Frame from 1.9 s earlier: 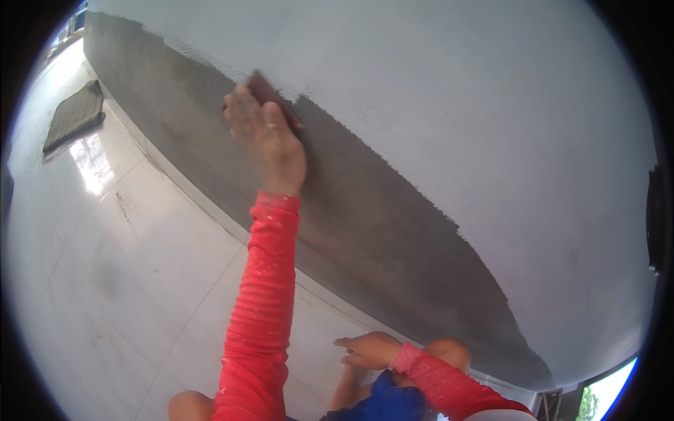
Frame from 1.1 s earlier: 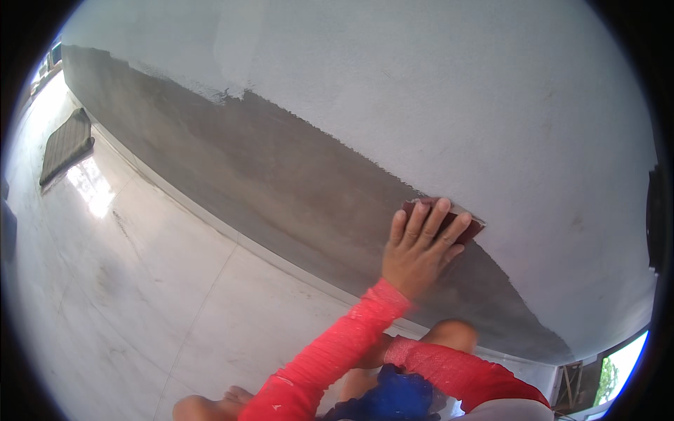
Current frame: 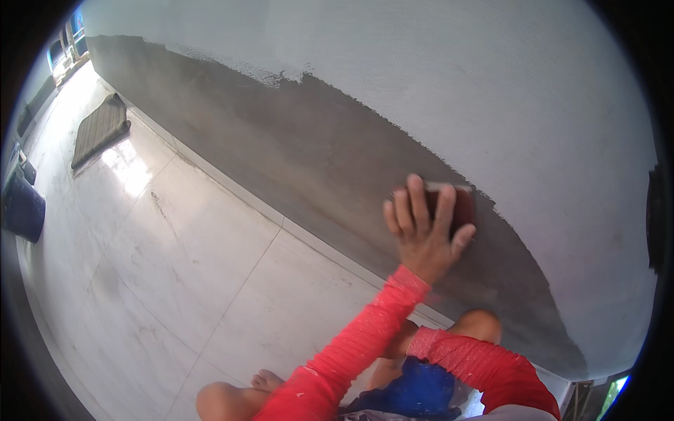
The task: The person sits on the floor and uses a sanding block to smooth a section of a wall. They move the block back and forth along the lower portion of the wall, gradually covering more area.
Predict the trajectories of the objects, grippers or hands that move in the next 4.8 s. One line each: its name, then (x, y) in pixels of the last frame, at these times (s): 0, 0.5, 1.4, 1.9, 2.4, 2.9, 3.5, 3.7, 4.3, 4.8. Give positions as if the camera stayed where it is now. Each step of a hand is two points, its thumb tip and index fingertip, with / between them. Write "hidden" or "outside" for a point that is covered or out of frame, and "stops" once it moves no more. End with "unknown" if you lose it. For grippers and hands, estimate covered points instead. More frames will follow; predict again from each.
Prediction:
reddish-brown sanding block: (438, 208) (420, 221) (384, 212) (346, 218) (283, 202) (267, 192) (267, 187) (386, 248) (382, 257) (326, 244)
left hand: (458, 212)/(417, 171) (447, 232)/(426, 194) (423, 220)/(384, 185) (358, 220)/(316, 207) (295, 203)/(271, 198) (287, 200)/(264, 192) (291, 198)/(268, 189) (396, 254)/(355, 233) (395, 261)/(355, 245) (340, 250)/(321, 240)
right hand: (372, 355)/(365, 339) (375, 396)/(367, 382) (381, 409)/(372, 395) (377, 408)/(370, 392) (385, 408)/(377, 390) (385, 412)/(389, 403) (411, 386)/(411, 375) (400, 403)/(397, 393) (417, 400)/(414, 386) (422, 395)/(419, 380)

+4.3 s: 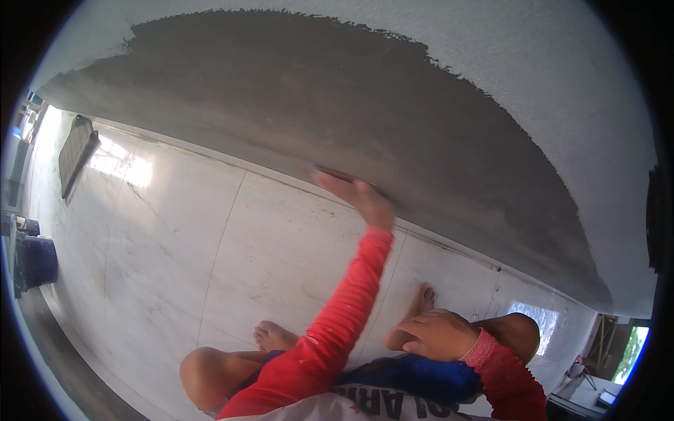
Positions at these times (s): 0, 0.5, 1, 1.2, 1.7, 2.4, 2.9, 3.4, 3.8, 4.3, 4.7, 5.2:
reddish-brown sanding block: (341, 180) (287, 177) (223, 133) (348, 164) (207, 69) (575, 194) (463, 183) (341, 166) (470, 238) (346, 189) (241, 144) (168, 96)
left hand: (354, 182)/(311, 172) (300, 180)/(285, 173) (245, 140)/(217, 133) (384, 180)/(327, 155) (246, 59)/(193, 57) (564, 206)/(598, 196) (473, 200)/(480, 182) (385, 188)/(346, 156) (466, 244)/(486, 240) (356, 192)/(323, 185) (253, 141)/(230, 141) (173, 90)/(156, 95)
right hand: (405, 346)/(402, 328) (411, 338)/(408, 320) (411, 323)/(412, 307) (400, 331)/(402, 318) (404, 322)/(401, 308) (386, 317)/(386, 302) (390, 342)/(391, 331) (397, 355)/(399, 342) (395, 347)/(398, 336) (393, 345)/(395, 334) (386, 327)/(383, 313) (417, 259)/(417, 241)

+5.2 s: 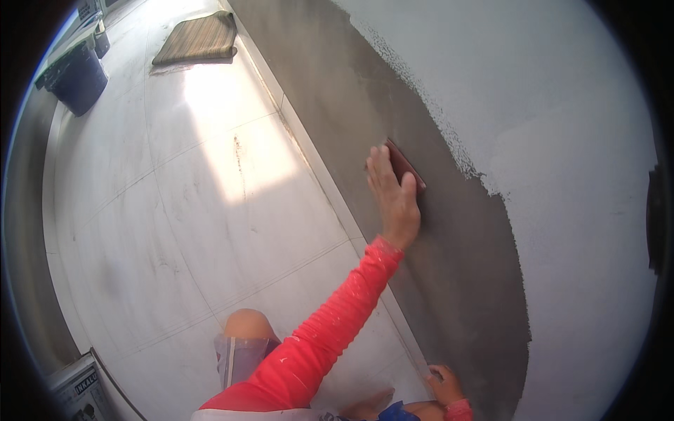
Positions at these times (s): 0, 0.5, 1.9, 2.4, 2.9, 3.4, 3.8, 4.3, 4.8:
reddish-brown sanding block: (399, 171) (404, 98) (398, 92) (399, 76) (374, 71) (381, 85) (328, 49) (314, 64) (312, 79)
left hand: (412, 178)/(385, 150) (423, 113)/(388, 78) (429, 118)/(399, 75) (429, 96)/(402, 57) (417, 101)/(387, 68) (409, 104)/(377, 72) (351, 59)/(331, 46) (328, 66)/(310, 66) (326, 88)/(308, 84)
right hand: (424, 378)/(428, 367) (337, 360)/(337, 342) (265, 311)/(266, 295) (279, 319)/(281, 305) (275, 297)/(278, 283) (273, 314)/(279, 298) (274, 316)/(280, 309) (267, 312)/(272, 300) (261, 330)/(267, 318)

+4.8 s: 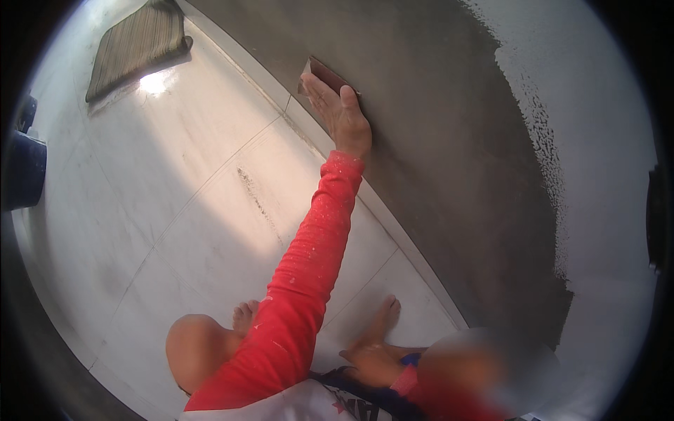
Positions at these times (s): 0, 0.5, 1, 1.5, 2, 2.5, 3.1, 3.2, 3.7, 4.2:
reddish-brown sanding block: (330, 83) (356, 142) (393, 211) (400, 224) (366, 168) (302, 103) (314, 99) (390, 134) (383, 97) (462, 88)
left hand: (362, 103)/(319, 86) (374, 152)/(335, 131) (407, 219)/(374, 191) (411, 227)/(380, 198) (391, 182)/(355, 155) (323, 111)/(298, 101) (338, 106)/(313, 91) (406, 150)/(368, 121) (425, 121)/(381, 87) (524, 150)/(487, 88)
right hand: (346, 372)/(343, 355) (353, 364)/(350, 348) (335, 381)/(330, 364) (349, 384)/(351, 373) (351, 381)/(353, 369) (345, 383)/(346, 372) (338, 376)/(341, 366) (338, 380)/(340, 370) (349, 366)/(353, 355) (354, 363)/(353, 348)

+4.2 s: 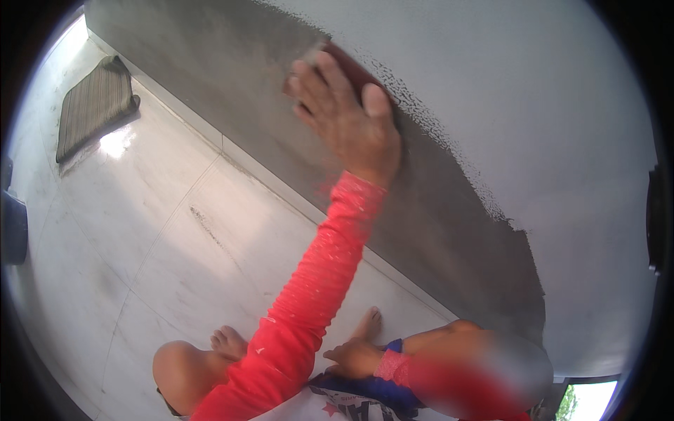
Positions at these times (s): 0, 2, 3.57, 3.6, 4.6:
reddish-brown sanding block: (337, 82) (326, 147) (264, 161) (260, 157) (199, 102)
left hand: (414, 114)/(362, 74) (347, 148)/(306, 127) (281, 164)/(249, 151) (274, 158)/(243, 146) (204, 97)/(191, 99)
right hand: (335, 371)/(332, 357) (326, 373)/(323, 358) (218, 274)/(196, 243) (235, 267)/(213, 236) (268, 287)/(272, 259)

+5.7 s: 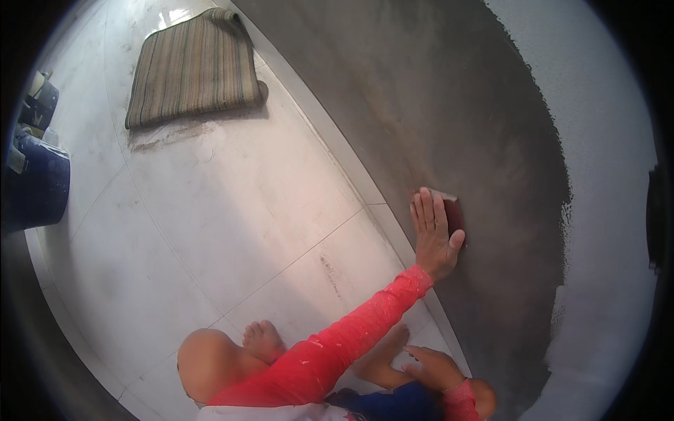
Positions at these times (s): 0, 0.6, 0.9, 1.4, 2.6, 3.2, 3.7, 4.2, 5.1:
reddish-brown sanding block: (440, 216) (439, 242) (385, 98) (336, 82) (395, 97) (547, 238) (534, 200) (455, 79) (453, 131)
left hand: (458, 222)/(426, 181) (457, 246)/(429, 208) (419, 114)/(372, 91) (352, 85)/(321, 71) (433, 117)/(388, 85) (555, 268)/(567, 227) (547, 240)/(552, 186) (500, 110)/(454, 54) (485, 152)/(446, 100)
right hand: (407, 367)/(409, 347) (401, 362)/(403, 340) (404, 373)/(406, 352) (396, 379)/(399, 359) (404, 375)/(406, 357) (400, 359)/(401, 345) (395, 353)/(394, 340) (394, 355)/(394, 341) (393, 359)/(394, 345)

